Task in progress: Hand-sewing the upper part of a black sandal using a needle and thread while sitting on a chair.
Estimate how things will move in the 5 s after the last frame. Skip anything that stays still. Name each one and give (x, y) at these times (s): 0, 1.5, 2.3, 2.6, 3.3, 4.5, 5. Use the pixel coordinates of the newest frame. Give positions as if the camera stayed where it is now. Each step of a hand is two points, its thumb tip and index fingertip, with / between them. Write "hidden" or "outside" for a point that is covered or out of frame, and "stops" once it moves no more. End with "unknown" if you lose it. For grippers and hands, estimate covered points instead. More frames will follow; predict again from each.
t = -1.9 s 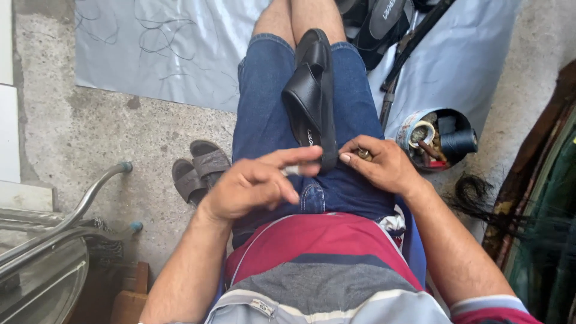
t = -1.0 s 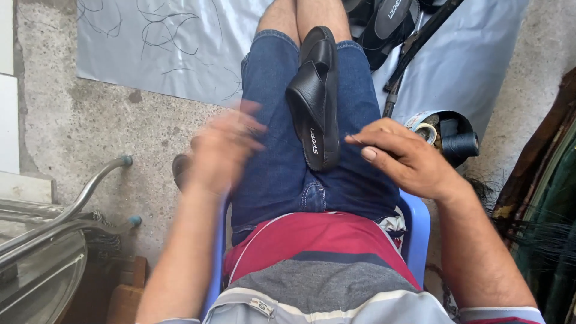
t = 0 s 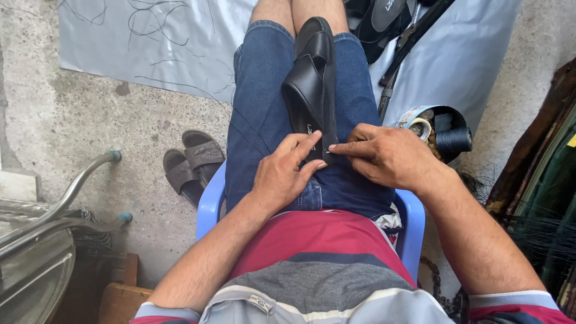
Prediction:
sewing awl: (329, 151) (328, 151) (366, 144) (333, 158) (364, 151) (367, 157) (348, 142)
left hand: (321, 163)/(319, 135) (312, 154)/(320, 138) (311, 169)/(322, 130) (308, 165)/(308, 124) (298, 161)/(303, 152) (320, 162)/(322, 137) (115, 110)/(92, 99)
right hand: (352, 158)/(332, 151) (342, 157)/(333, 149) (346, 150)/(344, 150) (322, 161)/(312, 152) (353, 151)/(350, 131) (347, 161)/(354, 162) (367, 152)/(347, 138)

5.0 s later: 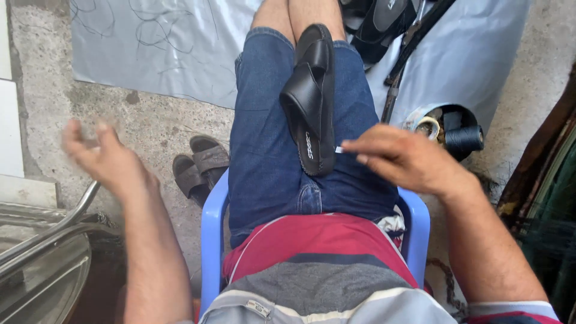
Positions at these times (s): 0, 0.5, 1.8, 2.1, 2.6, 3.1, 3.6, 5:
sewing awl: (342, 149) (328, 156) (328, 158) (327, 157) (328, 158) (329, 161) (325, 160) (427, 144)
left hand: (117, 125)/(95, 116) (315, 169)/(316, 137) (320, 167)/(319, 143) (309, 180)/(307, 179) (315, 166)/(324, 147) (321, 174)/(314, 167) (309, 169)/(307, 152) (298, 155)/(304, 148)
right hand: (362, 158)/(341, 145) (349, 160)/(329, 155) (344, 166)/(333, 159) (343, 164)/(332, 160) (342, 166)/(333, 159) (345, 167)/(333, 160) (339, 167)/(332, 161) (448, 93)/(445, 106)

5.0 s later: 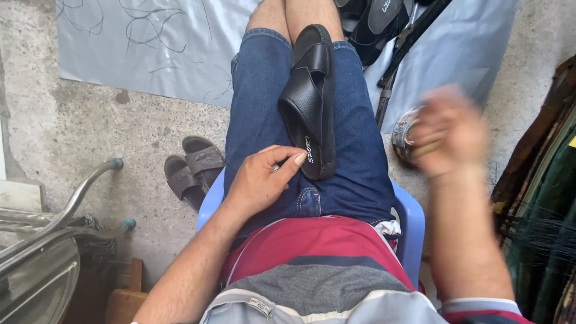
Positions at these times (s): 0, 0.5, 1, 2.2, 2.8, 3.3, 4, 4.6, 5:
sewing awl: (425, 148) (355, 160) (364, 160) (328, 159) (328, 160) (328, 159) (326, 164) (326, 164) (379, 164)
left hand: (299, 158)/(304, 151) (297, 174)/(303, 168) (320, 173)/(318, 152) (303, 170)/(308, 154) (325, 168)/(324, 165) (324, 170)/(325, 166) (301, 183)/(300, 181) (318, 177)/(327, 157) (305, 168)/(333, 153)
right hand: (446, 98)/(443, 112) (341, 162)/(339, 149) (341, 160)/(341, 157) (345, 164)/(331, 157) (348, 168)/(333, 161) (344, 167)/(333, 160) (340, 172)/(332, 167) (339, 174)/(331, 166) (361, 175)/(351, 157)

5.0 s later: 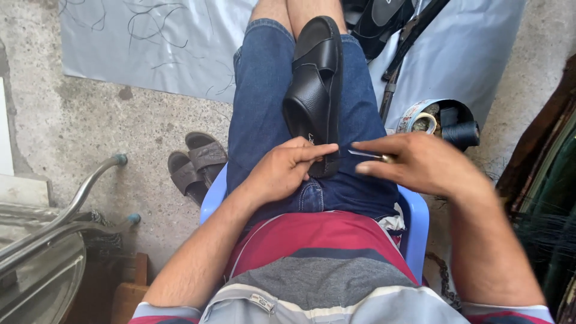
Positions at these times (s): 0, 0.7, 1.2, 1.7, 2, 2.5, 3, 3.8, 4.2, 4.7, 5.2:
sewing awl: (382, 158) (361, 148) (342, 157) (365, 155) (366, 151) (366, 152) (339, 152) (331, 156) stops
black sewing thread: hidden (344, 151) (322, 159) hidden hidden hidden hidden (247, 154) (249, 154) (251, 160) (249, 155)
left hand: (306, 163)/(335, 147) (305, 183)/(311, 149) (316, 162)/(315, 136) (304, 169)/(311, 162) (305, 187)/(310, 191) (317, 157)/(318, 144) (303, 162)/(307, 158) (325, 167)/(322, 162) (326, 167)/(323, 162) (329, 165)/(329, 161) (328, 163)/(329, 160)
right hand: (363, 169)/(353, 151) (348, 156)/(344, 150) (323, 164)/(317, 156) (357, 152)/(353, 137) (343, 153)/(343, 149) (343, 157)/(343, 153) (339, 166)/(331, 157) (351, 161)/(335, 156) (354, 163)/(334, 156) (352, 164)/(335, 155) (348, 161)/(336, 153)

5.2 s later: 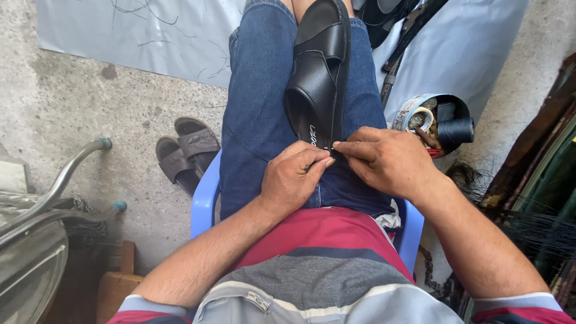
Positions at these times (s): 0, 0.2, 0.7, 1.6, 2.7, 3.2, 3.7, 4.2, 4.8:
sewing awl: (330, 148) (331, 150) (332, 151) (373, 150) (366, 146) (371, 144) (345, 143) (333, 147) (331, 149)
black sewing thread: (245, 148) hidden hidden hidden hidden hidden hidden hidden (244, 135)
left hand: (328, 159)/(330, 156) (308, 169)/(307, 168) (315, 158)/(321, 138) (315, 172)/(328, 135) (300, 166)/(308, 165) (319, 153)/(323, 139) (307, 153)/(314, 154) (310, 158)/(314, 142) (324, 157)/(326, 153)
right hand: (349, 157)/(336, 149) (349, 158)/(337, 151) (346, 156)/(337, 150) (351, 148)/(350, 160) (345, 146)/(345, 140) (344, 148)/(343, 143) (340, 161)/(336, 148) stops

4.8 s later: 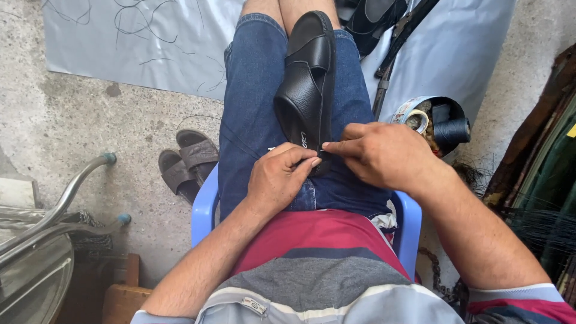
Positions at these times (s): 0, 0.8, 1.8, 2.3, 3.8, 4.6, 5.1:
sewing awl: (322, 150) (320, 148) (374, 147) (362, 141) (358, 141) (363, 148) (334, 142)
left hand: (315, 159)/(317, 155) (303, 164)/(305, 160) (309, 149)/(326, 133) (304, 171)/(310, 141) (288, 169)/(297, 170) (307, 158)/(309, 139) (122, 130)/(105, 124)
right hand: (347, 157)/(327, 149) (336, 155)/(326, 148) (353, 158)/(346, 141) (340, 148)/(341, 148) (339, 144)/(340, 139) (338, 153)/(343, 151) (350, 149)/(332, 137)

